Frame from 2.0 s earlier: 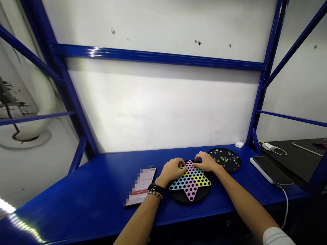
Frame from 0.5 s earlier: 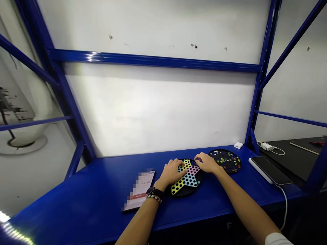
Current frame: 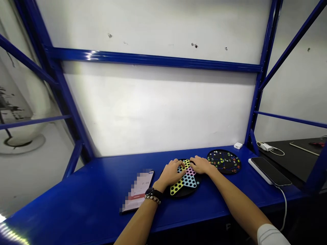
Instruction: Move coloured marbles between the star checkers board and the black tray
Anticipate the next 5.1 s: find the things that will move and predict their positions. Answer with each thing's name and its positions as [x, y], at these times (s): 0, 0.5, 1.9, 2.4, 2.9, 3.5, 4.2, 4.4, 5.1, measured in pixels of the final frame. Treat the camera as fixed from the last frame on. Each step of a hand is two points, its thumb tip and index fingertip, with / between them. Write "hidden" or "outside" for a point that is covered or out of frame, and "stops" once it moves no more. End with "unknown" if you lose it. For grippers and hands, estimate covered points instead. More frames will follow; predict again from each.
left hand: [185, 170]/[184, 168] [185, 170]/[185, 168] [186, 170]/[185, 168] [186, 170]/[185, 169] [185, 169]/[185, 169] [185, 177]/[191, 171] [186, 170]/[185, 166] [185, 169]/[183, 165] [183, 166]/[179, 161]
right hand: [191, 163]/[190, 163] [191, 163]/[192, 167] [201, 155]/[203, 157] [193, 166]/[196, 169] [196, 154]/[200, 163] [194, 160]/[193, 160] [195, 159]/[199, 168] [195, 159]/[200, 168] [193, 164]/[198, 168]

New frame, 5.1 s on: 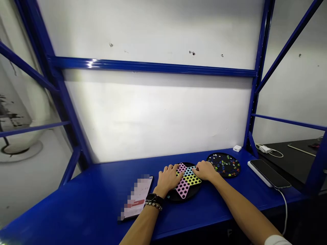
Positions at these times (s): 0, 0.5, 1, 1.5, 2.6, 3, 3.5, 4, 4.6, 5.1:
right hand: [193, 168]/[198, 172] [194, 169]/[198, 171] [210, 154]/[212, 161] [194, 168]/[197, 169] [194, 172]/[197, 174] [193, 172]/[196, 175] [193, 172]/[196, 176] [192, 170]/[195, 178] [189, 174]/[195, 182] [195, 158]/[199, 172]

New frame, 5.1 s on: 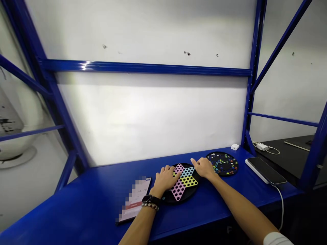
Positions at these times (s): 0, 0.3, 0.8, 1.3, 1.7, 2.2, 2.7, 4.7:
star checkers board: [179, 182] [179, 182] [179, 182] [183, 176] [185, 173] stops
left hand: [179, 172]/[175, 170] [180, 171]/[175, 169] [180, 172]/[177, 168] [182, 172]/[182, 165] [183, 174]/[182, 168] stops
right hand: [192, 158]/[197, 171] [210, 153]/[214, 160] [184, 178]/[184, 169] [186, 174]/[188, 166] [189, 172]/[190, 165] stops

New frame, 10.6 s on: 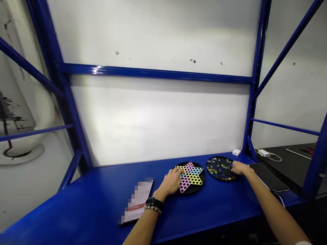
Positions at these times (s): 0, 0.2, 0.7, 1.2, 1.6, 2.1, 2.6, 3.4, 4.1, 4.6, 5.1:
right hand: [233, 170]/[234, 169] [224, 166]/[226, 166] [203, 179]/[203, 175] [193, 170]/[195, 174] [194, 172]/[197, 176] [227, 157]/[226, 154] [221, 157]/[220, 159] [221, 165]/[222, 169] [219, 178]/[225, 177] [213, 173]/[217, 179] [210, 170]/[212, 175]

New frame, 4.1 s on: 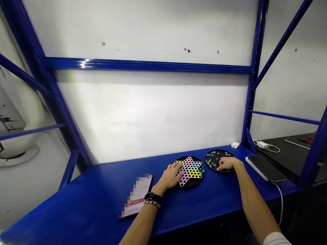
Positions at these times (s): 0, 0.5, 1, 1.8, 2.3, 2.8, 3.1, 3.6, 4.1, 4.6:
right hand: [218, 171]/[224, 170] [212, 167]/[215, 172] [208, 164]/[211, 168] [212, 145]/[213, 149] [206, 154]/[208, 150] [193, 157]/[195, 158] [190, 157]/[192, 157] [188, 159]/[189, 157] [220, 156]/[222, 158] [226, 167]/[227, 166]

